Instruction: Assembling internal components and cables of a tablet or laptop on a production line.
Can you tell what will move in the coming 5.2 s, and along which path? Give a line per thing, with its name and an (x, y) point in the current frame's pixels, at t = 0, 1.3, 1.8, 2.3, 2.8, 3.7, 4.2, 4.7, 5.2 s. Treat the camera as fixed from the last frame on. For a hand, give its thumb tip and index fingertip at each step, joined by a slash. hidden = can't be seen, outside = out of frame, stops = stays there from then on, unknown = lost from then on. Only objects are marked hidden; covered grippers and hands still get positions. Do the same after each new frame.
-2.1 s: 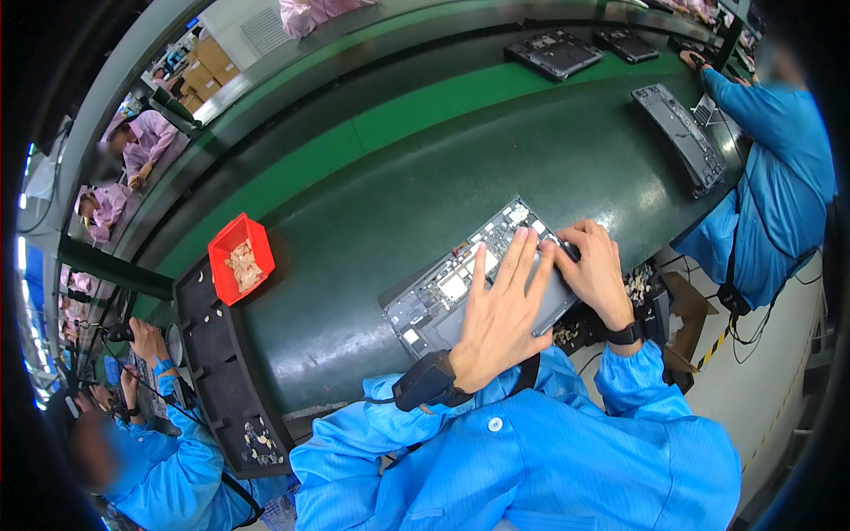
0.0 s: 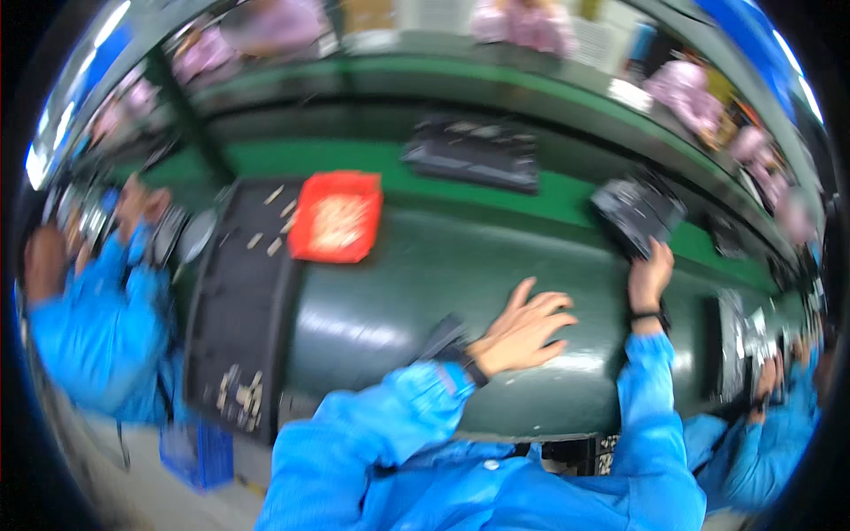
gray open laptop chassis: (637, 215) (600, 312) (600, 312) (600, 312) (600, 312) (600, 312) (600, 312) (600, 312) (580, 313)
small black flex cable: hidden (229, 309) (493, 266) (527, 280) (503, 275) (523, 304) (532, 277) (580, 294) (650, 325)
left hand: (560, 348)/(571, 324) (220, 314)/(221, 305) (483, 263)/(481, 252) (516, 282)/(520, 269) (455, 237)/(459, 234) (522, 302)/(520, 296) (377, 197)/(365, 190) (583, 313)/(574, 313) (608, 323)/(616, 273)
right hand: (647, 260)/(653, 237) (600, 373)/(594, 384) (507, 284)/(493, 266) (531, 288)/(520, 279) (519, 284)/(503, 276) (517, 310)/(513, 312) (528, 300)/(515, 288) (590, 298)/(581, 284) (651, 327)/(646, 315)

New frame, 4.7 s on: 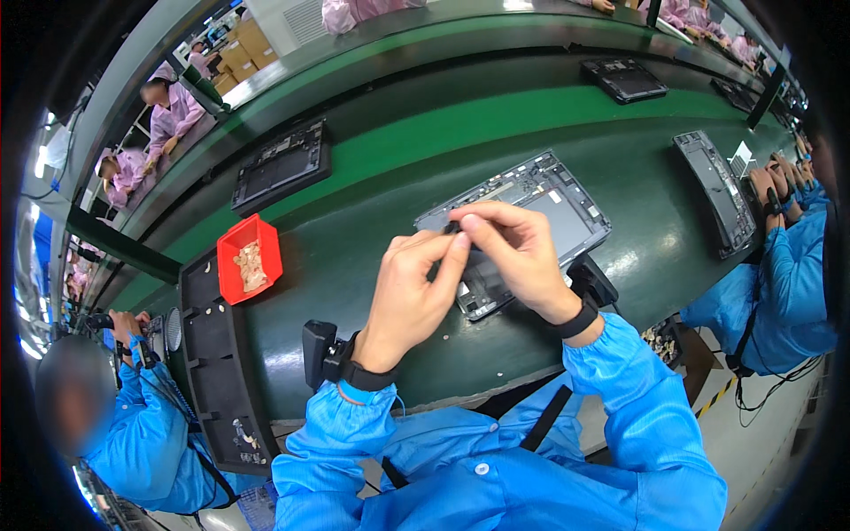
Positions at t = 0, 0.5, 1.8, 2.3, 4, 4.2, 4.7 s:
gray open laptop chassis: (518, 228) (507, 238) (491, 355) (491, 356) (506, 346) stops
small black flex cable: (454, 226) (586, 214) (528, 297) (529, 298) hidden hidden hidden
left hand: (467, 244)/(466, 248) (542, 233)/(525, 176) (515, 334)/(513, 301) (515, 334)/(515, 301) (553, 310)/(557, 299) (553, 307)/(555, 295) (566, 329)/(559, 293)
right hand: (466, 225)/(450, 216) (587, 216)/(577, 204) (534, 291)/(536, 291) (534, 291)/(536, 290) (604, 239)/(596, 232) (599, 243)/(590, 235) (582, 267)/(577, 265)

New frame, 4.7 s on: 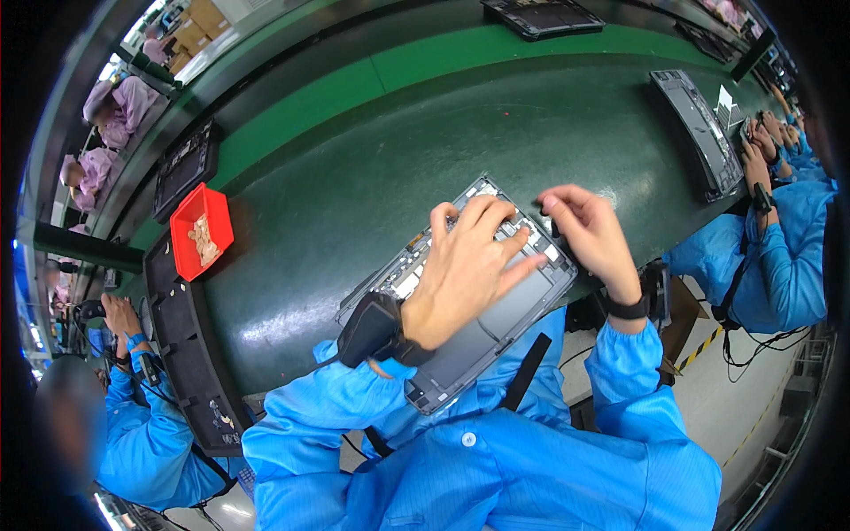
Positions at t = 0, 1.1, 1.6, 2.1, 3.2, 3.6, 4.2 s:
gray open laptop chassis: (461, 295) (318, 77) stops
gray open laptop chassis: (545, 16) (545, 16) (532, 20) (542, 45) (448, 148) (450, 133) (450, 133)
small black flex cable: hidden hidden hidden hidden (174, 403) (385, 149) (427, 144)
left hand: (534, 272)/(523, 232) (446, 224)/(438, 184) (452, 230)/(449, 197) (458, 220)/(453, 194) (185, 399)/(170, 390) (362, 157)/(355, 155) (410, 175)/(396, 152)
right hand: (548, 205)/(544, 203) (443, 34)/(444, 40) (588, 27)/(613, 41) (622, 72)/(613, 62) (533, 174)/(498, 133) (413, 171)/(392, 157) (455, 162)/(441, 137)

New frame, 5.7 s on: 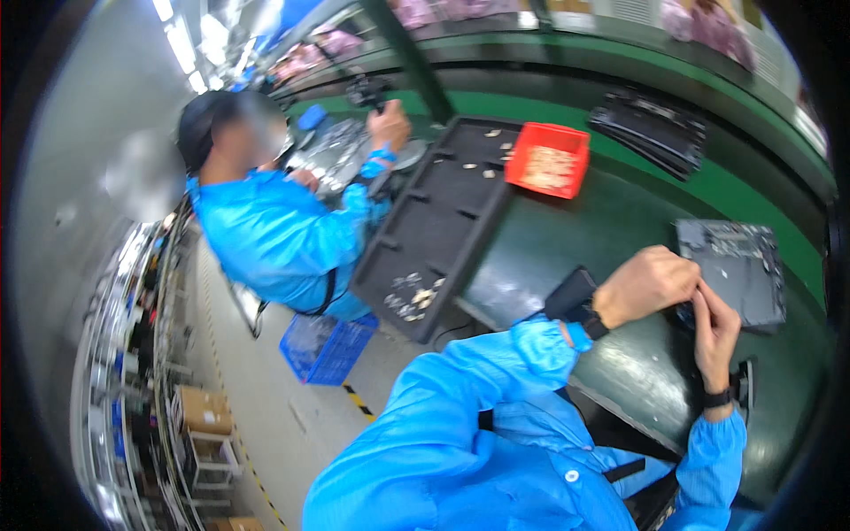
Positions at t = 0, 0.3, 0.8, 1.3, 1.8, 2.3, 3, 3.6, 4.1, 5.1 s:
gray open laptop chassis: (730, 273) (730, 273) (730, 273) (730, 273) (730, 273) (730, 273) (735, 272) (739, 270) (758, 262) (757, 137)
small black flex cable: (697, 283) (687, 289) (697, 283) (686, 293) (680, 273) (708, 257) (755, 251) (788, 269) (790, 269) (798, 280)
left hand: (688, 294)/(685, 282) (628, 230)/(622, 224) (683, 307)/(694, 298) (677, 297)/(688, 287) (555, 165)/(555, 127) (705, 256)/(700, 254) (736, 269)/(744, 231) (678, 320)/(694, 263) (701, 232)/(699, 231) (737, 145)/(730, 116)
right hand: (698, 295)/(697, 277) (696, 295)/(692, 278) (692, 291)/(689, 273) (683, 300)/(677, 295) (683, 290)/(678, 276) (708, 274)/(705, 259) (760, 262)/(757, 251) (788, 269)/(783, 266) (790, 266)/(786, 265) (798, 277)/(793, 275)

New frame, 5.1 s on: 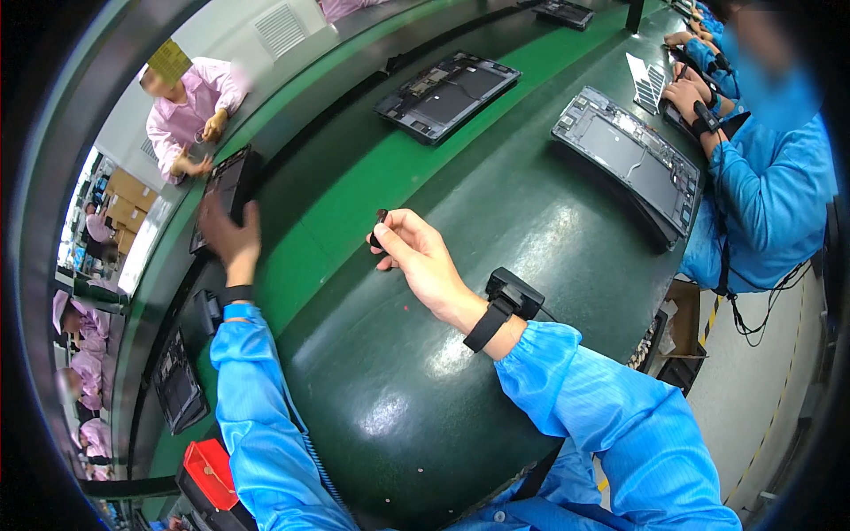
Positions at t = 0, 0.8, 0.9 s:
gray open laptop chassis: (223, 199) (231, 175) (231, 175)
gray open laptop chassis: (448, 96) (445, 76) (432, 81)
small black flex cable: (380, 223) (445, 176) (437, 177)
left hand: (239, 211)/(210, 206) (348, 100)/(369, 102) (344, 98)/(371, 102)
right hand: (373, 227)/(370, 231) (434, 175)/(427, 178) (439, 174)/(431, 177)

